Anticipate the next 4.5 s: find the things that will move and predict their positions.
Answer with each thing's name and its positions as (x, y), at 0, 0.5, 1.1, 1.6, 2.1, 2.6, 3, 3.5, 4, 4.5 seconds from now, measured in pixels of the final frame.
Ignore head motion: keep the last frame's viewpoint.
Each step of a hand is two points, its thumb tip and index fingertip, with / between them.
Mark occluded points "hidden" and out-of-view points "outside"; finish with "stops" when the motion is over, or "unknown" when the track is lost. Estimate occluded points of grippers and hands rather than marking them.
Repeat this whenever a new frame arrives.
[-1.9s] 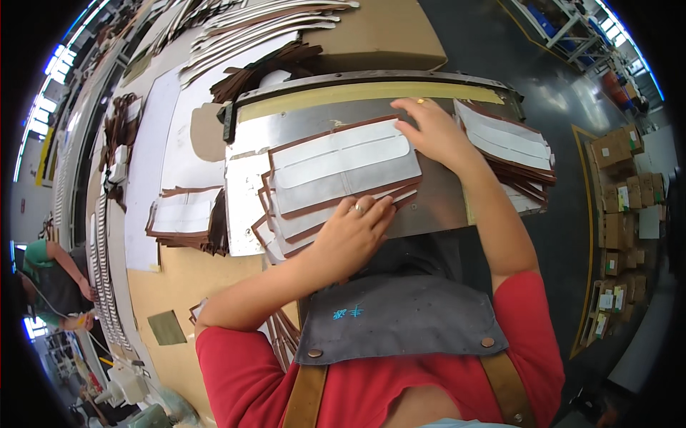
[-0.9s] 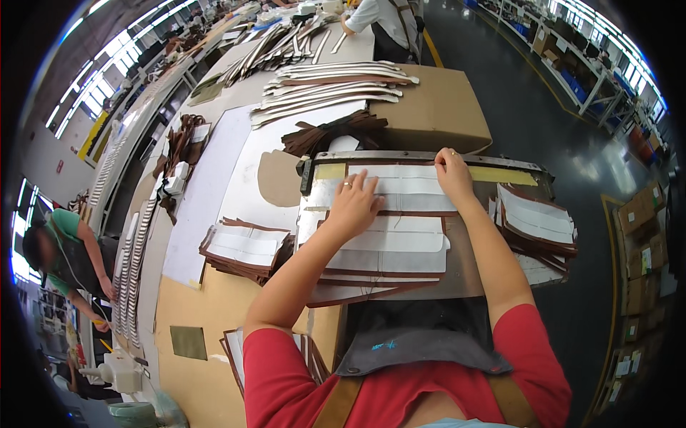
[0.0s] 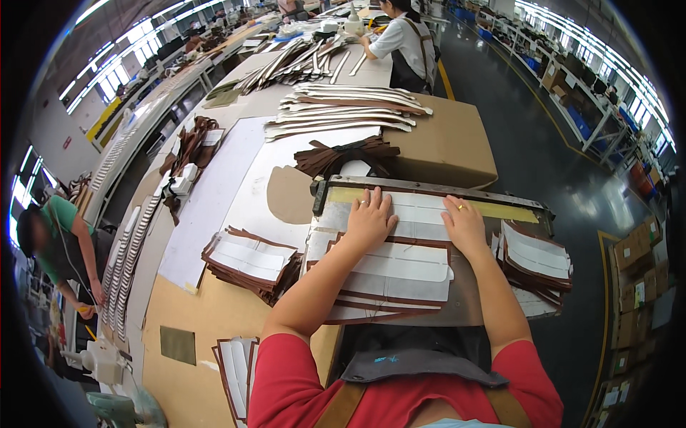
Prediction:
white-lined panel with brown edges: (412, 216) (412, 217) (414, 217) (414, 220) (405, 218) (409, 224) (413, 220) (406, 217) (401, 215) (394, 209)
left hand: (394, 216)/(385, 195) (388, 217)/(383, 196) (391, 216)/(387, 196) (389, 218)/(388, 201) (381, 210)/(372, 184) (381, 207)/(374, 188) (377, 193)/(372, 176) (367, 187)/(363, 171) (365, 182)/(362, 167) (352, 179)/(348, 165)
right hand: (444, 214)/(446, 199) (442, 220)/(443, 204) (445, 221)/(447, 204) (448, 227)/(447, 210) (408, 205)/(405, 193) (425, 209)/(430, 201) (438, 199)/(439, 199) (440, 188)/(440, 188) (419, 203)/(421, 198) (451, 210)/(446, 194)

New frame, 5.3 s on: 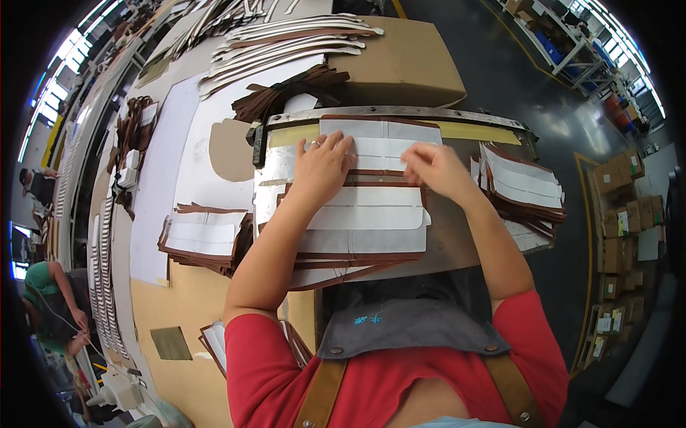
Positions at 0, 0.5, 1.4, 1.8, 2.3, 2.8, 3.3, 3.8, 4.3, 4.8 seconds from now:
white-lined panel with brown edges: (379, 146) (375, 149) (375, 152) (374, 154) (377, 153) (528, 154) (526, 181) stops
white-lined panel with brown edges: (356, 221) (356, 221) (356, 221) (356, 221) (356, 221) (356, 221) (372, 191) (367, 177) (369, 151) (380, 147)
white-lined panel with brown edges: hidden hidden hidden hidden hidden hidden hidden (406, 222) (376, 234) (376, 234)
left hand: (348, 158)/(348, 138) (354, 160)/(346, 135) (354, 162)/(349, 136) (349, 151)/(327, 126) (344, 149)/(323, 131) (371, 212)/(377, 177) (381, 247)/(395, 227) (379, 262)/(396, 242) (370, 209)/(374, 192) (350, 157)/(345, 137)
right hand: (406, 159)/(405, 164) (411, 152)/(407, 133) (368, 133)/(361, 121) (371, 136)/(363, 129) (438, 149)/(446, 150) (587, 167)/(584, 168) (424, 161)/(425, 153) (408, 130)/(407, 128) (404, 118)/(401, 113) (422, 152)/(419, 145)

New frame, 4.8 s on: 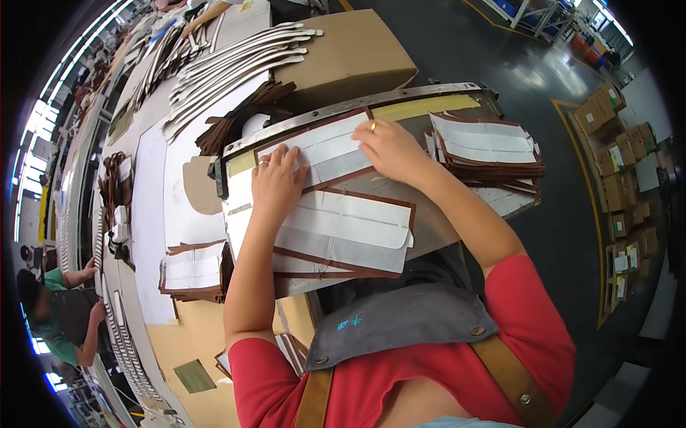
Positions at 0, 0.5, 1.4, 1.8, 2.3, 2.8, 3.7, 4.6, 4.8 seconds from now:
white-lined panel with brown edges: (487, 141) (471, 139) (507, 144) (511, 146) (477, 174) (365, 242) stops
left hand: (300, 169)/(291, 151) (345, 141)/(338, 132) (517, 106)/(518, 108) (519, 104)/(517, 109) (438, 124)/(440, 114) (415, 250)/(423, 225) (419, 250)/(427, 227) (389, 240)/(395, 211) (385, 238)/(396, 208)
right hand: (366, 143)/(362, 136) (512, 120)/(506, 116) (524, 115)/(526, 116) (527, 114)/(532, 116) (521, 158)/(519, 138) (440, 212)/(436, 204) (426, 205)/(425, 199) (420, 215)/(412, 203) (423, 217)/(413, 207)

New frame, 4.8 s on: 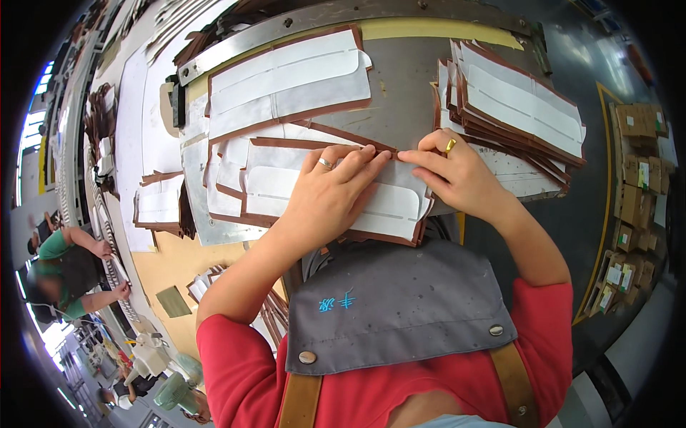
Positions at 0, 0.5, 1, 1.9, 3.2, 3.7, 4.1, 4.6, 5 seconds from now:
white-lined panel with brown edges: (332, 192) (333, 191) (334, 192) (334, 192) (506, 95) (524, 99) stops
white-lined panel with brown edges: (285, 82) (285, 82) (285, 82) (285, 82) (285, 82) (299, 70) (299, 70) (289, 70) (292, 76)
left hand: (364, 187)/(385, 153) (370, 189)/(394, 157) (380, 193)/(409, 166) (351, 187)/(362, 160) (303, 183)/(298, 166) (279, 89)/(265, 62) (283, 88)/(269, 60) (273, 87)/(257, 61) (274, 90)/(259, 66)
right hand: (418, 172)/(407, 158) (430, 181)/(421, 163) (439, 184)/(433, 162) (405, 180)/(388, 158) (485, 45)/(482, 27) (349, 61)/(350, 34) (357, 64)/(356, 36) (353, 64)/(351, 37) (357, 69)/(350, 43)

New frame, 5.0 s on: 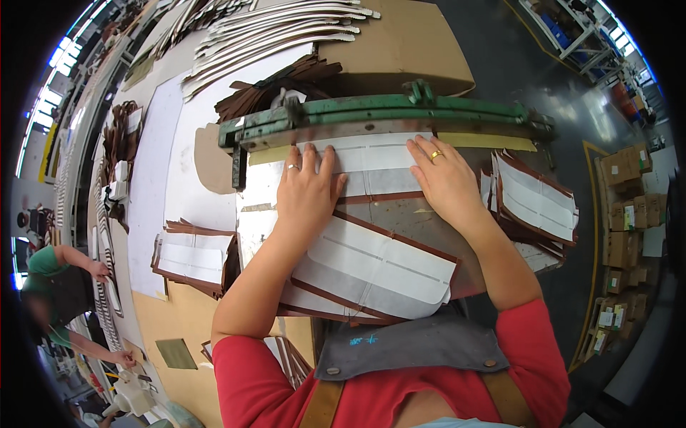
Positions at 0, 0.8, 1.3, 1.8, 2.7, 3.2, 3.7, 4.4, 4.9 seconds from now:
white-lined panel with brown edges: (364, 167) (364, 163) (372, 188) (371, 187) (359, 165) (361, 156) (364, 161) (364, 160) (369, 156)
left hand: (339, 174)/(328, 147) (325, 159)/(308, 140) (299, 134)/(288, 113) (321, 146)/(310, 119) (343, 176)/(340, 149) (341, 165)/(343, 139) (342, 168)/(344, 145) (329, 158)/(316, 132) (328, 153)/(304, 132)
right hand: (415, 168)/(412, 143) (363, 143)/(362, 129) (347, 162)/(343, 145) (340, 149)/(347, 142) (414, 179)/(419, 192) (411, 163)/(406, 140) (412, 164)/(407, 141) (339, 143)/(323, 128) (398, 136)/(394, 126)

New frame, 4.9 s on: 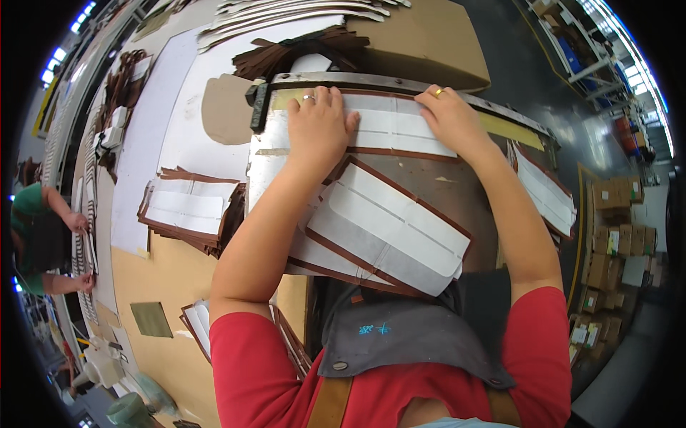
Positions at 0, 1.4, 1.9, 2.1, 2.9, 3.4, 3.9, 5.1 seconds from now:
white-lined panel with brown edges: (392, 124) (543, 185) stops
white-lined panel with brown edges: (387, 226) (378, 168) (377, 123) (374, 125) (374, 127) (375, 127) (375, 133) (380, 120)
left hand: (353, 114)/(332, 90) (373, 256)/(392, 232) (351, 128)/(347, 99) (350, 126)/(340, 100) (348, 128)/(337, 104) (329, 115)/(315, 85) (331, 117)/(319, 95) (357, 136)/(359, 111)
right hand: (423, 111)/(420, 101) (414, 133)/(417, 131) (409, 91)/(412, 89) (423, 119)/(423, 108) (431, 134)/(429, 116) (395, 110)/(390, 94) (383, 111)/(385, 99) (443, 126)/(445, 123)

